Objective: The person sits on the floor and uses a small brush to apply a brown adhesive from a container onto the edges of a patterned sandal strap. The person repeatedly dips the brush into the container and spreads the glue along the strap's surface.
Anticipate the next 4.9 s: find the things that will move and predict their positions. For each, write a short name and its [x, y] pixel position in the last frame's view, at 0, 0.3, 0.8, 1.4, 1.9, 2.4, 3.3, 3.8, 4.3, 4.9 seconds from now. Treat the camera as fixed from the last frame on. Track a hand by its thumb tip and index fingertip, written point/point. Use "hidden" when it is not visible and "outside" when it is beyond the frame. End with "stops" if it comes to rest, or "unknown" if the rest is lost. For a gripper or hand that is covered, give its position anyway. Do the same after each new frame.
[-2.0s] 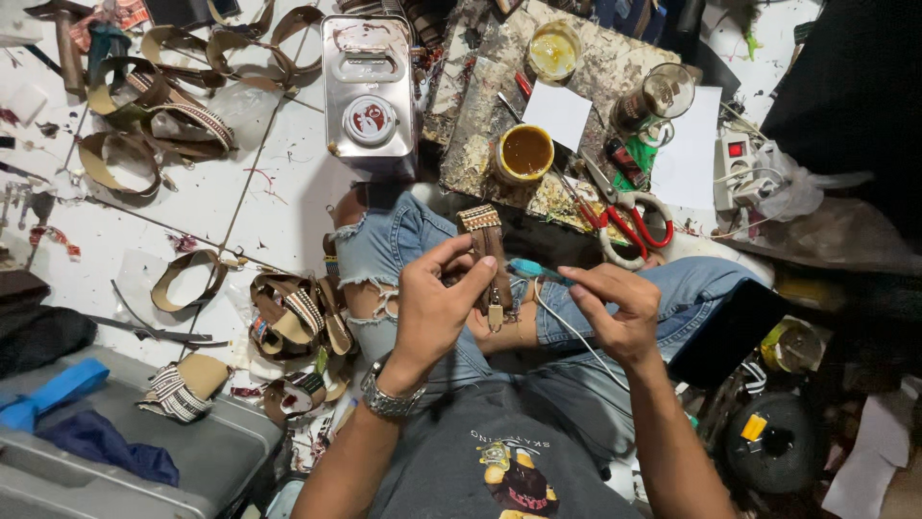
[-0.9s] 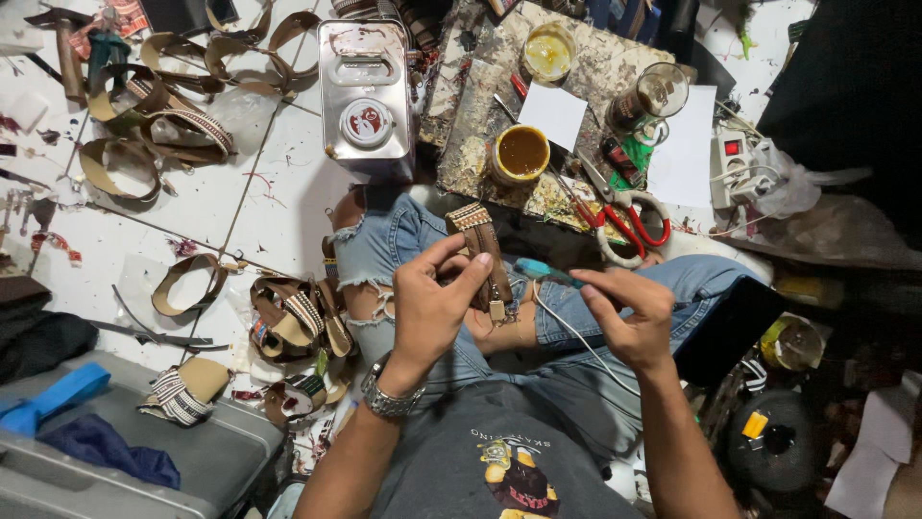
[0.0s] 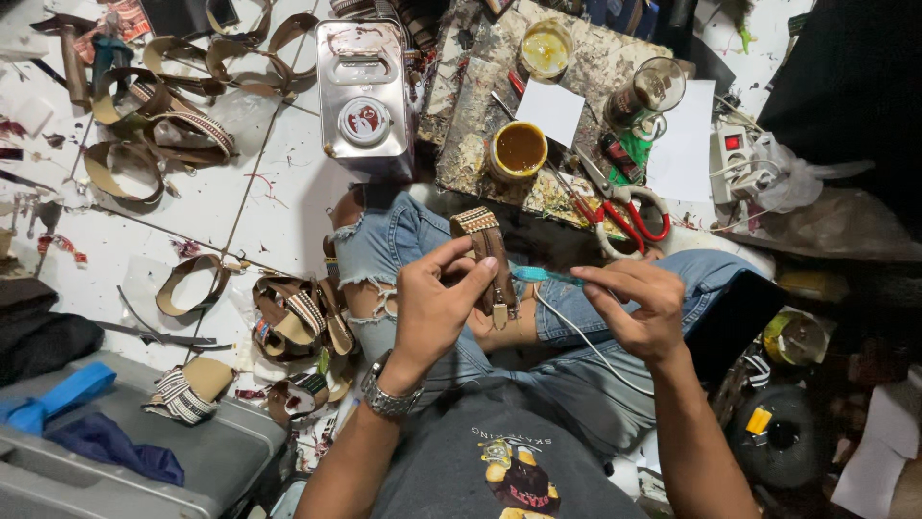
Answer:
brown patterned sandal strap: [488, 262] [487, 261] [487, 264] [485, 262] [485, 263] [484, 261] [473, 257] [477, 262] [471, 268] [461, 253]
blue toothbrush: [565, 278] [563, 286] [561, 280] [563, 293] [562, 289] [586, 279] [569, 207] [572, 191] [561, 180] [568, 166]
left hand: [493, 264]/[477, 241] [490, 261]/[474, 239] [491, 263]/[474, 237] [483, 259]/[466, 237] [483, 259]/[467, 237] [481, 251]/[466, 234] [481, 263]/[469, 245] [459, 256]/[466, 248] [465, 263]/[470, 268] [469, 261]/[469, 256]
right hand: [583, 281]/[575, 272] [579, 291]/[569, 279] [578, 282]/[571, 272] [582, 295]/[572, 285] [579, 293]/[571, 284] [593, 292]/[568, 281] [564, 238]/[565, 217] [575, 216]/[580, 195] [575, 201]/[571, 183] [588, 192]/[581, 177]

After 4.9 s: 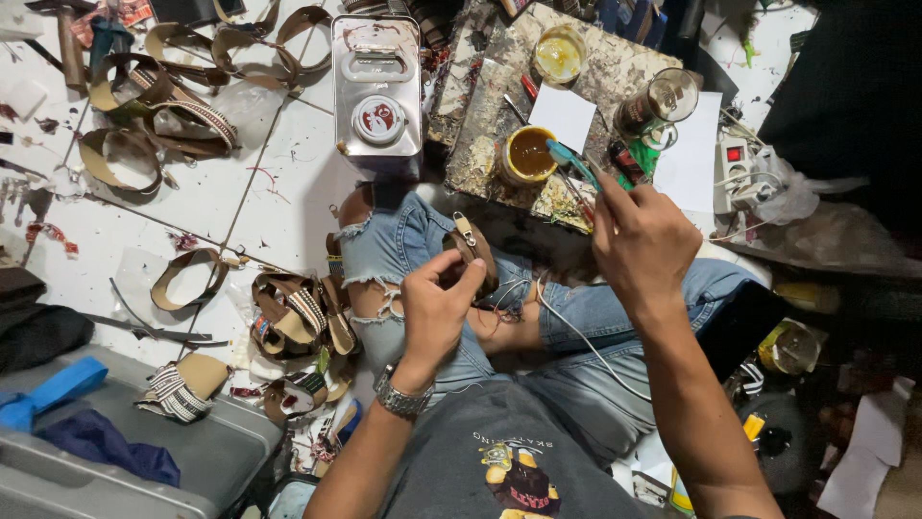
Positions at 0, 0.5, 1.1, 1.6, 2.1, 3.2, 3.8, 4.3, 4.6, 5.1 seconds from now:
brown patterned sandal strap: [475, 255] [483, 249] [492, 261] [493, 263] [496, 263] [497, 262] [496, 264] [496, 264] [494, 260] [475, 253]
blue toothbrush: [585, 172] [586, 223] [554, 267] [561, 267] [568, 274] [566, 271] [565, 269] [564, 270] [583, 278] [584, 198]
left hand: [484, 264]/[483, 258] [493, 260]/[483, 234] [499, 268]/[489, 240] [497, 270]/[487, 242] [505, 270]/[490, 241] [504, 267]/[499, 239] [501, 270]/[491, 244] [501, 271]/[488, 242] [497, 262]/[480, 235] [489, 257]/[474, 239]
right hand: [603, 198]/[598, 183] [603, 248]/[596, 229] [559, 279]/[555, 261] [573, 276]/[571, 261] [583, 280]/[577, 265] [583, 277]/[578, 264] [586, 274]/[580, 263] [582, 276]/[576, 263] [599, 283]/[587, 273] [596, 218]/[594, 205]

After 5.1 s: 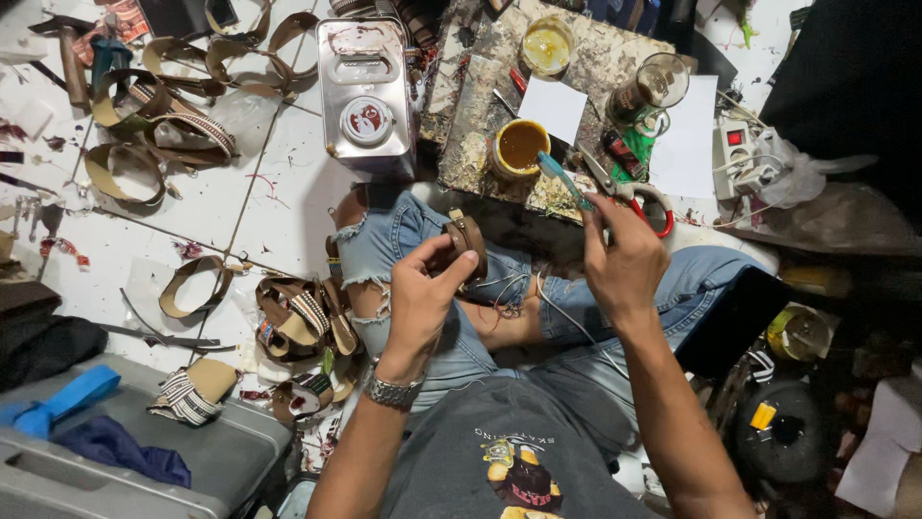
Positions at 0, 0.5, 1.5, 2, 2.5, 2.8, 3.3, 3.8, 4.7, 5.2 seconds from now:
brown patterned sandal strap: [465, 249] [463, 258] [488, 269] stops
blue toothbrush: [573, 190] [560, 164] [545, 267] [547, 261] [551, 263] [553, 264] [552, 262] [554, 275] [553, 277] [557, 283]
left hand: [479, 253]/[464, 236] [467, 249]/[456, 237] [494, 259]/[482, 249] [492, 260]/[483, 251] [490, 259]/[479, 250] [493, 259]/[481, 250] [493, 261]/[482, 250] [492, 258]/[479, 246] [492, 258]/[482, 249] [483, 256]/[469, 243]
right hand: [587, 210]/[584, 197] [575, 183]/[571, 173] [556, 281]/[549, 263] [561, 274]/[555, 256] [566, 275]/[561, 261] [573, 276]/[566, 261] [573, 275]/[565, 262] [574, 282]/[568, 274] [575, 282]/[568, 275] [574, 291]/[565, 281]

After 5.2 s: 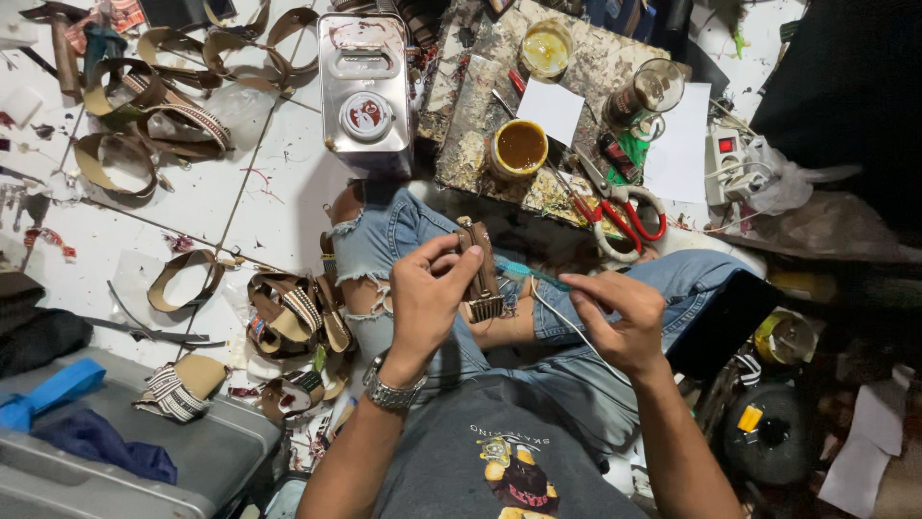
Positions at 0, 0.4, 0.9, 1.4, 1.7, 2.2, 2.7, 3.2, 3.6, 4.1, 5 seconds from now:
brown patterned sandal strap: [480, 268] [480, 269] [476, 270] [476, 272] [475, 273] [469, 264] [459, 261] [469, 263] [476, 268] [484, 279] [479, 274]
blue toothbrush: [553, 280] [549, 278] [552, 288] [550, 281] [554, 293] [584, 197] [552, 162] [567, 191] [578, 228] [536, 280] [547, 283]
left hand: [481, 252]/[467, 239] [484, 254]/[468, 240] [477, 253]/[462, 239] [482, 251]/[465, 240] [477, 252]/[462, 239] [479, 262]/[467, 230] [460, 249]/[456, 237] [467, 249]/[461, 236] [473, 250]/[465, 240] [487, 261]/[483, 250] [476, 260]/[469, 248]
right hand: [570, 289]/[562, 278] [571, 284]/[564, 279] [573, 293]/[564, 286] [570, 288]/[564, 282] [576, 296]/[569, 291] [605, 218]/[603, 203] [569, 175]/[562, 172] [584, 216]/[579, 199] [592, 252]/[588, 237] [547, 289]/[538, 273] [569, 289]/[560, 279]

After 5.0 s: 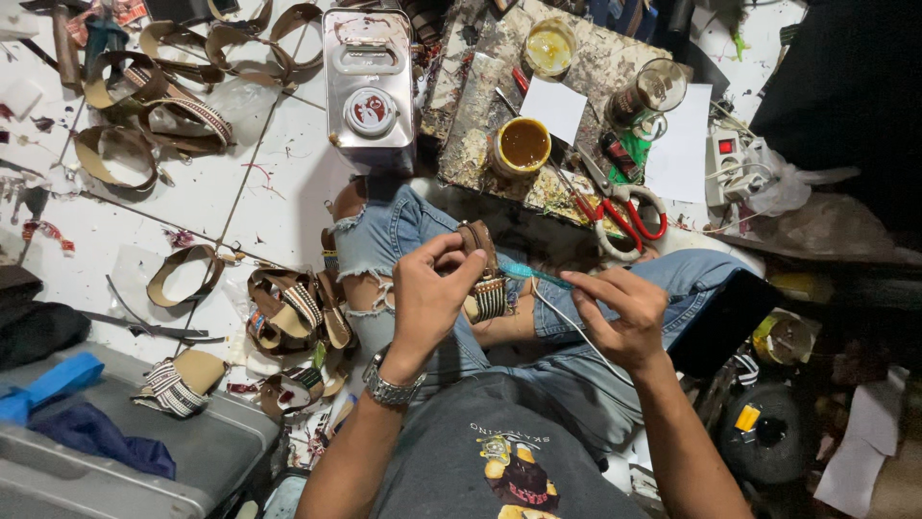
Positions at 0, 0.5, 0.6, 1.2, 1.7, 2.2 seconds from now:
blue toothbrush: [550, 280] [552, 268] [552, 271] [555, 275] [552, 271] [569, 250]
right hand: [572, 286]/[564, 275] [576, 274]/[568, 265] [578, 278]/[571, 271] [582, 282]/[571, 274] [580, 280]/[569, 272] [591, 260]/[582, 248]

